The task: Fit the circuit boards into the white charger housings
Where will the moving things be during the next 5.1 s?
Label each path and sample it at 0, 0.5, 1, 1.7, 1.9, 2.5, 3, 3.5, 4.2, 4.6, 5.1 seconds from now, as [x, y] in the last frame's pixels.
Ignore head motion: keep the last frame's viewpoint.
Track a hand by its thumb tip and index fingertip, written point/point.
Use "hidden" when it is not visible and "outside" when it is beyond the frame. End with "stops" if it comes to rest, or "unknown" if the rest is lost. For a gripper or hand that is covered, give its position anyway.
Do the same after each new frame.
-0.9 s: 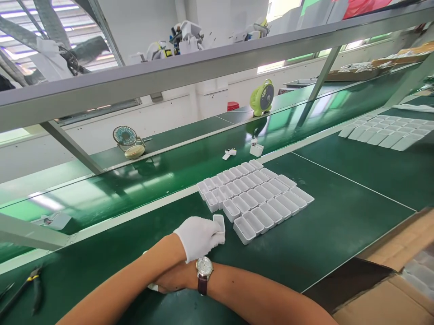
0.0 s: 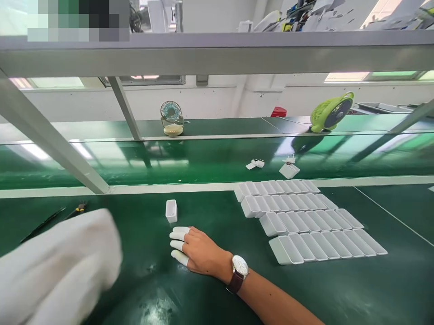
white charger housing: [172, 210] [172, 210] [172, 210] [173, 210] [174, 210] [165, 203] [168, 206] [170, 213] [172, 222] stops
circuit board with plug cap: [255, 164] [255, 164] [255, 164] [211, 165] [210, 163] [155, 199] [162, 219] [168, 220] [150, 216] stops
right hand: [173, 254]/[171, 247] [171, 256]/[171, 247] [173, 252]/[169, 245] [212, 165]/[218, 163] [210, 162]/[216, 160] [185, 205]/[185, 185] [192, 225]/[186, 206] [198, 219]/[191, 202] [191, 231]/[181, 212] stops

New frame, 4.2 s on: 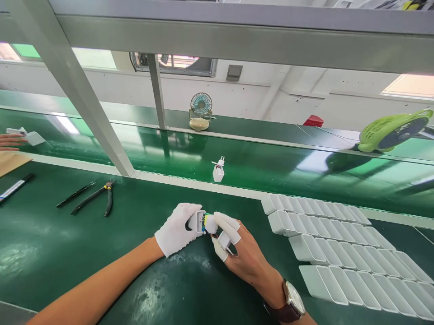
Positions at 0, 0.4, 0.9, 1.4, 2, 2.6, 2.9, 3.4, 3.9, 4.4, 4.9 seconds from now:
white charger housing: [197, 221] [197, 224] [197, 225] [196, 224] [197, 229] [197, 228] [195, 228] [189, 224] [186, 230] [196, 225] [197, 228]
circuit board with plug cap: [210, 223] [208, 223] [207, 222] [206, 222] [203, 227] [197, 218] [193, 219] [183, 218] [186, 221] [198, 216] [200, 228]
left hand: [199, 226]/[201, 207] [199, 225]/[205, 209] [202, 227]/[205, 210] [202, 229]/[205, 211] [202, 237]/[207, 218] [199, 221]/[202, 219] [200, 227]/[203, 216] [193, 223]/[196, 201] [189, 214]/[192, 197] [185, 213]/[189, 197] [194, 221]/[198, 218]
right hand: [219, 236]/[215, 215] [219, 236]/[212, 214] [219, 236]/[211, 214] [218, 236]/[213, 215] [211, 240]/[211, 216] [209, 237]/[200, 224] [206, 237]/[195, 224] [202, 236]/[191, 224] [203, 236]/[192, 225] [206, 233]/[196, 222] [202, 238]/[199, 223]

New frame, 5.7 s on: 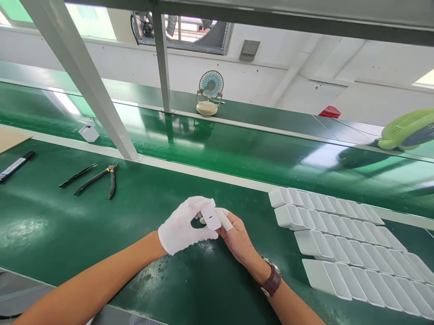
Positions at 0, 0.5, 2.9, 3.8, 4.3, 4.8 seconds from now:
white charger housing: [211, 218] [212, 213] [77, 117] stops
circuit board with plug cap: [205, 210] [220, 199] [68, 112] stops
white charger housing: [285, 217] [285, 217] [304, 223] [211, 188] [210, 189] [208, 194]
left hand: [213, 229]/[213, 202] [204, 217]/[208, 202] [294, 246]/[298, 239] [207, 192]/[204, 183] [210, 200]/[211, 176] [210, 203]/[213, 183]
right hand: [216, 210]/[204, 209] [218, 214]/[216, 204] [207, 230]/[204, 220] [210, 227]/[209, 220] [212, 230]/[205, 227] [217, 228]/[206, 222]

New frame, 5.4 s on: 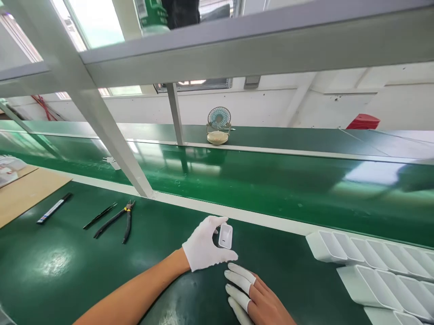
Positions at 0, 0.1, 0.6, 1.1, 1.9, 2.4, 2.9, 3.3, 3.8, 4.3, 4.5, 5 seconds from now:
left hand: [232, 256]/[227, 219] [231, 254]/[225, 217] [206, 218]/[199, 238] [216, 302]/[226, 305] [217, 312]/[226, 321] [220, 306]/[227, 321] outside [185, 208]/[190, 201] [212, 208]/[210, 203] [214, 300]/[211, 305] outside outside
right hand: [237, 293]/[224, 288] [238, 293]/[223, 288] [230, 308]/[217, 291] [228, 304]/[236, 307] [238, 316]/[221, 314] [234, 323]/outside [238, 293]/[226, 281] [235, 303]/[221, 288] [235, 304]/[220, 291] [235, 304]/[218, 289] [242, 304]/[220, 281] [243, 302]/[221, 286]

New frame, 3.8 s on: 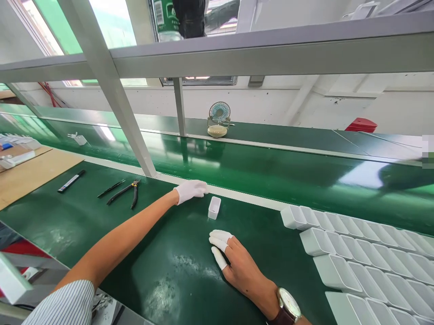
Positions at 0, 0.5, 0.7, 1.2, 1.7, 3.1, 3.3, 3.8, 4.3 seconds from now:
left hand: [206, 184]/[206, 182] [202, 232]/[199, 241] [204, 265]/[209, 283] [211, 260]/[217, 268] [214, 260]/[215, 264] [206, 265]/[197, 275] [206, 264]/[198, 273] [207, 264]/[200, 274] [203, 265]/[211, 280]
right hand: [218, 246]/[207, 236] [217, 247]/[206, 235] [223, 248]/[208, 232] [225, 251]/[209, 239] [221, 247]/[208, 238] [223, 239]/[216, 234] stops

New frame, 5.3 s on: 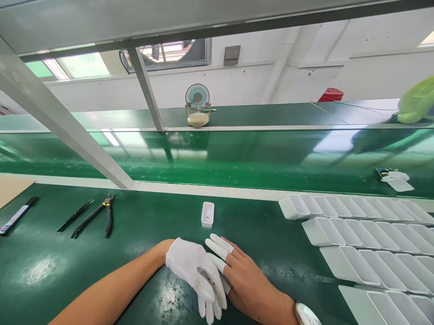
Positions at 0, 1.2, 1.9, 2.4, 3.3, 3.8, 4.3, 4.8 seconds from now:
white charger housing: [207, 214] [207, 214] [207, 214] [207, 214] [207, 214] [207, 214] [208, 220] [205, 232]
circuit board with plug cap: [394, 179] [394, 179] [394, 179] [306, 178] [214, 300] [256, 311] outside hidden
left hand: [210, 301]/[225, 315] [214, 295]/[234, 306] [212, 303]/[213, 315] [213, 296]/[216, 305] [215, 301]/[221, 303] [194, 228]/[188, 195] [215, 237]/[213, 207] [212, 247]/[209, 214]
right hand: [223, 272]/[206, 257] [220, 279]/[208, 263] [273, 200]/[276, 201] [290, 173]/[293, 169] [233, 246]/[238, 224] [240, 251]/[238, 240] [253, 247]/[248, 218] [240, 244]/[238, 221]

